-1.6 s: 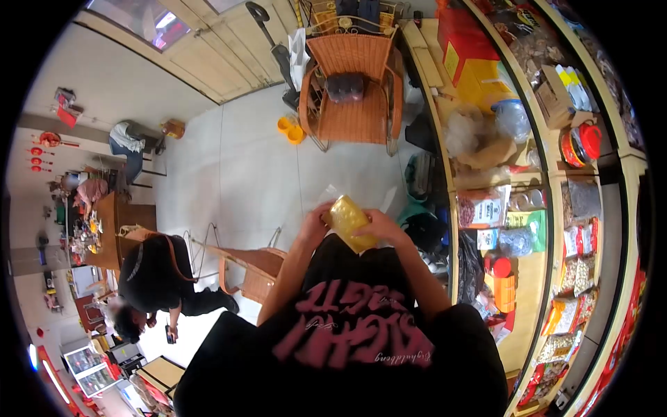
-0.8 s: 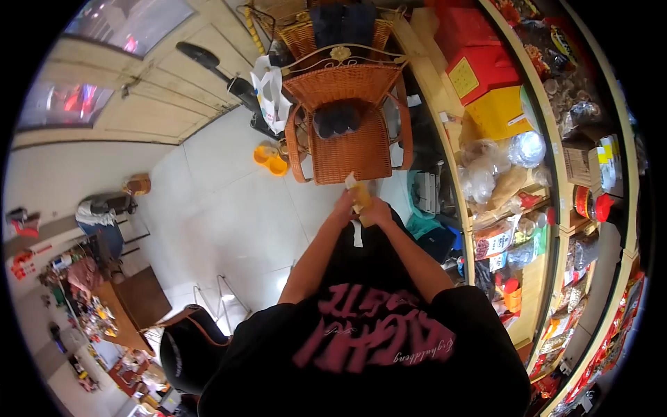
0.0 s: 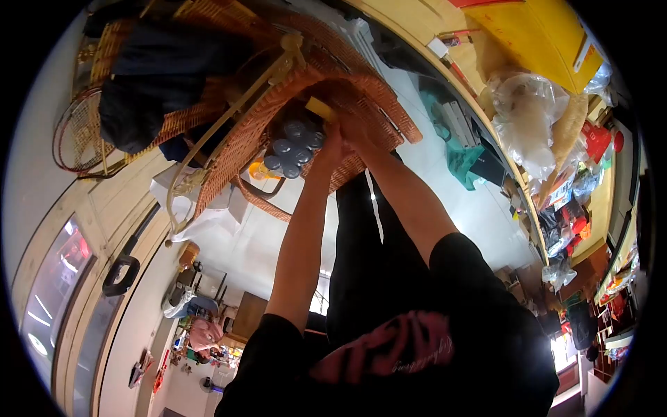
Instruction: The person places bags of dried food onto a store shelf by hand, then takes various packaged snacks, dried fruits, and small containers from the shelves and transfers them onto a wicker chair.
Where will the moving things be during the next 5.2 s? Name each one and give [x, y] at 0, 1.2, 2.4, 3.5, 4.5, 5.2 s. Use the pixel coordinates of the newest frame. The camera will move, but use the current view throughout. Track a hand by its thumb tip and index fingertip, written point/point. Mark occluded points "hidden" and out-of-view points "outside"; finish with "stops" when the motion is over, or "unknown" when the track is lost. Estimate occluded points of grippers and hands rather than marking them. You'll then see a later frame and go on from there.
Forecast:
yellow vacuum-packed grain bag: [321, 108] [331, 99] stops
left hand: [338, 117]/[350, 122] [391, 252]/[382, 255] [489, 308]/[484, 308] [550, 301]/[548, 302] [572, 318]/[570, 315] [589, 326]/[588, 322]
right hand: [332, 121]/[335, 111] [449, 314]/[450, 310] [459, 339]/[459, 335] [512, 330]/[511, 326] [596, 330]/[597, 329] [600, 335]/[600, 335]

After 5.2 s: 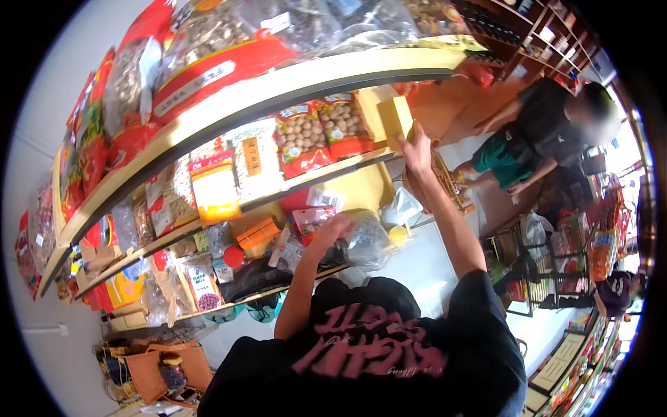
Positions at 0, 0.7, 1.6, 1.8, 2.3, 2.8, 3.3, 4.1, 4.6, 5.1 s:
yellow vacuum-packed grain bag: [397, 121] [402, 261] [305, 361] [274, 388] [257, 411] [206, 395] [193, 389] [165, 365] [169, 361] [169, 361]
left hand: [346, 215]/[352, 215] [413, 233]/[419, 233] [262, 397]/[273, 390] outside outside outside/[175, 414] [162, 407]/[164, 400] [144, 373]/[146, 372] [156, 381]/[158, 380] [164, 400]/[165, 401]
right hand: [398, 135]/[409, 129] [436, 277]/[429, 265] [305, 398]/[301, 390] outside outside [183, 416]/[184, 411] [167, 403]/[170, 396] [151, 372]/[148, 368] [157, 375]/[158, 373] [205, 392]/[207, 390]

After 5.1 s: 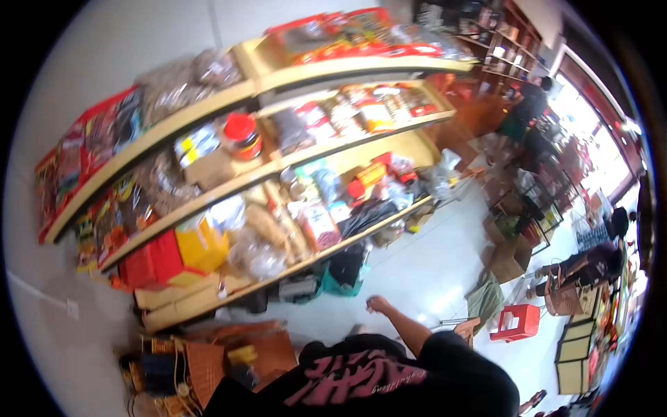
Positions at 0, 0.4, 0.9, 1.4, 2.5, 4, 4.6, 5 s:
left hand: [277, 371]/[277, 374] [410, 269]/[407, 271] [369, 287]/[367, 293] [433, 212]/[431, 212] [423, 200]/[421, 203] [434, 101]/[432, 95] [432, 102]/[430, 96] [444, 112]/[445, 106]
right hand: [366, 301]/[364, 302] [435, 320]/[431, 322] [458, 300]/[453, 299] [462, 251]/[460, 253] [470, 185]/[468, 188] [436, 99]/[436, 101] [433, 100]/[432, 105] [435, 104]/[434, 107]

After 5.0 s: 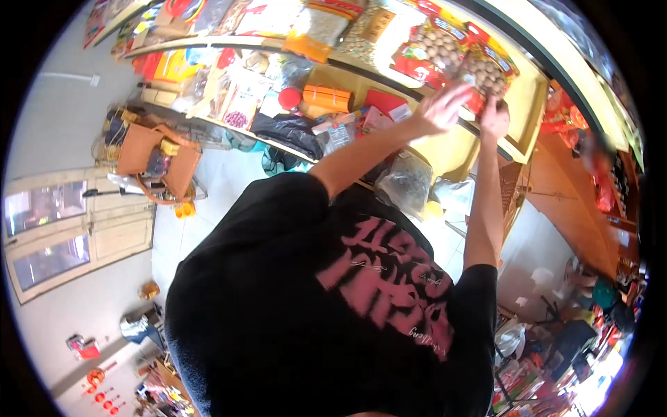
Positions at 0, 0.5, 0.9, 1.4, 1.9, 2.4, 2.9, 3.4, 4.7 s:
small blue and white snack packet: [271, 105] [271, 105] [271, 105] [271, 105] [271, 105] [262, 107] [273, 107] [264, 116] [225, 213]
left hand: [457, 104]/[467, 93] [277, 199]/[275, 196] [323, 173]/[323, 173] [319, 168]/[318, 169] [253, 172]/[256, 173] [235, 106]/[234, 98] [236, 114]/[235, 106] [224, 140]/[222, 133] [200, 229]/[204, 229]
right hand: [490, 90]/[496, 99] [490, 93]/[507, 100] [388, 148]/[399, 143] [339, 161]/[341, 159] [313, 195]/[317, 194] [257, 117]/[258, 116] [252, 109]/[256, 109] [237, 113]/[244, 111] [199, 225]/[205, 226]

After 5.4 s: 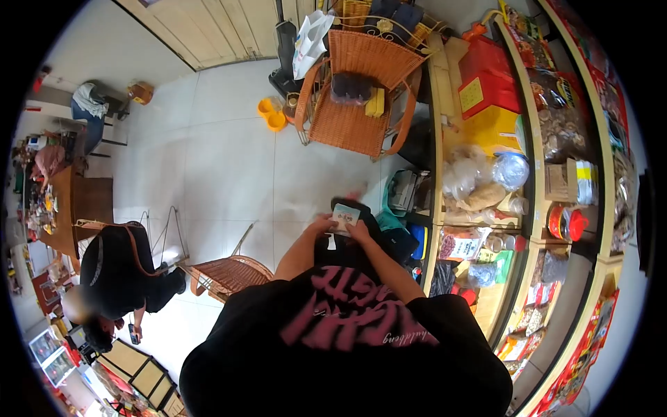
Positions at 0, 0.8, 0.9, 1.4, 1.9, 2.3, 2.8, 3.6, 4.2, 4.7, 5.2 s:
small blue and white snack packet: [344, 219] [377, 122] [377, 114] [376, 102] [381, 104] stops
left hand: [338, 219]/[336, 213] [378, 107]/[375, 109] [378, 101]/[376, 102] [380, 96]/[374, 97] [347, 124]/[343, 126] [350, 126]/[348, 128] [420, 196]/[416, 196] [450, 256]/[444, 256] [453, 253]/[451, 252] [497, 277]/[491, 275] [493, 283]/[493, 275]
right hand: [346, 221]/[352, 220] [386, 109]/[386, 110] [384, 104]/[385, 104] [384, 92]/[387, 91] [394, 129]/[394, 135] [415, 200]/[413, 202] [352, 282]/[349, 279] [375, 297]/[371, 295] [443, 297]/[440, 296] [483, 285]/[482, 281] [488, 284]/[484, 284]

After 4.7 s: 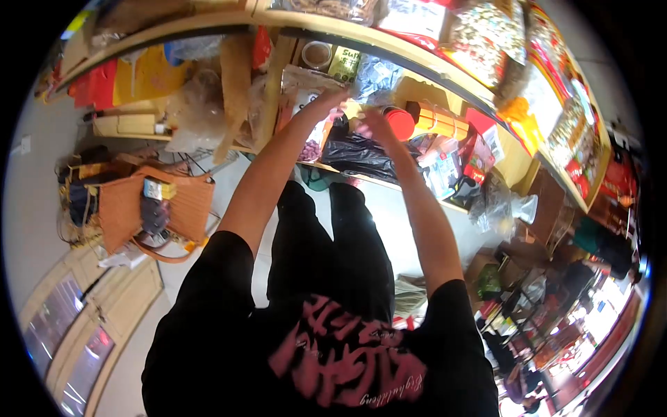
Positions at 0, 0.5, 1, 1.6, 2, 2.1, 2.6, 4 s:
clear bag of gray wrapped snacks: [376, 79] [378, 80] [364, 96] [358, 228] [348, 234] [320, 238] [203, 307] [157, 283]
left hand: [352, 91]/[350, 94] [378, 83]/[367, 72] [356, 99]/[350, 91] [350, 222]/[361, 221] [335, 238]/[349, 230] [304, 237]/[316, 226] [189, 317]/[193, 307] [152, 291]/[154, 283]
right hand: [365, 115]/[360, 113] [381, 88]/[381, 91] [380, 95]/[384, 94] [382, 236]/[381, 221] [375, 251]/[373, 233] [342, 261]/[339, 245] [209, 325]/[209, 313] [140, 292]/[145, 285]

